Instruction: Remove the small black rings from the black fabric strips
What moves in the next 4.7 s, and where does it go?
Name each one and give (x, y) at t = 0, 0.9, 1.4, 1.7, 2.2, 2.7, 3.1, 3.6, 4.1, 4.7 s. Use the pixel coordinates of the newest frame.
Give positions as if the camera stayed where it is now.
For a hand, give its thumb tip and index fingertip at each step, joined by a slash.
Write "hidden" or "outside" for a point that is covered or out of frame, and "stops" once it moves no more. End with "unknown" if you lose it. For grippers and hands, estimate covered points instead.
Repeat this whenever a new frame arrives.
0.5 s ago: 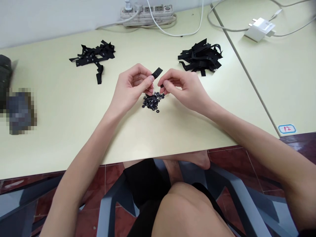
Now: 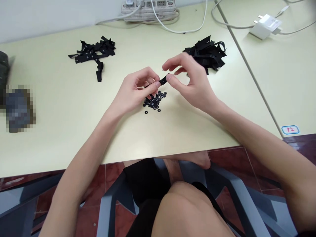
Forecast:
black fabric strip: (163, 80) (157, 92) (169, 73) (205, 38) hidden hidden hidden hidden hidden hidden
left hand: (168, 83)/(159, 86) (159, 91)/(158, 95) (158, 86)/(155, 89) (159, 99)/(154, 91) (154, 114)/(152, 92) (154, 116)/(155, 96) (159, 109)/(154, 99) (153, 99)/(152, 99) (153, 99)/(154, 99) (157, 97)/(157, 95)
right hand: (162, 77)/(163, 77) (156, 95)/(163, 96) (165, 71)/(175, 79) (207, 31)/(217, 45) (180, 64)/(181, 66) (155, 110)/(151, 97) (155, 105)/(153, 102) (161, 99)/(160, 99) (160, 97)/(158, 99) (161, 107)/(159, 96)

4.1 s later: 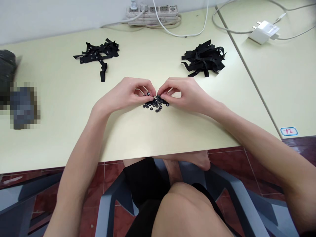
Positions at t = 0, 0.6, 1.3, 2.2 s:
left hand: (155, 99)/(155, 99) (158, 97)/(158, 95) (158, 113)/(157, 96) (156, 109)/(153, 100)
right hand: (162, 97)/(159, 99) (162, 106)/(160, 96) (163, 110)/(161, 97) (160, 113)/(157, 103)

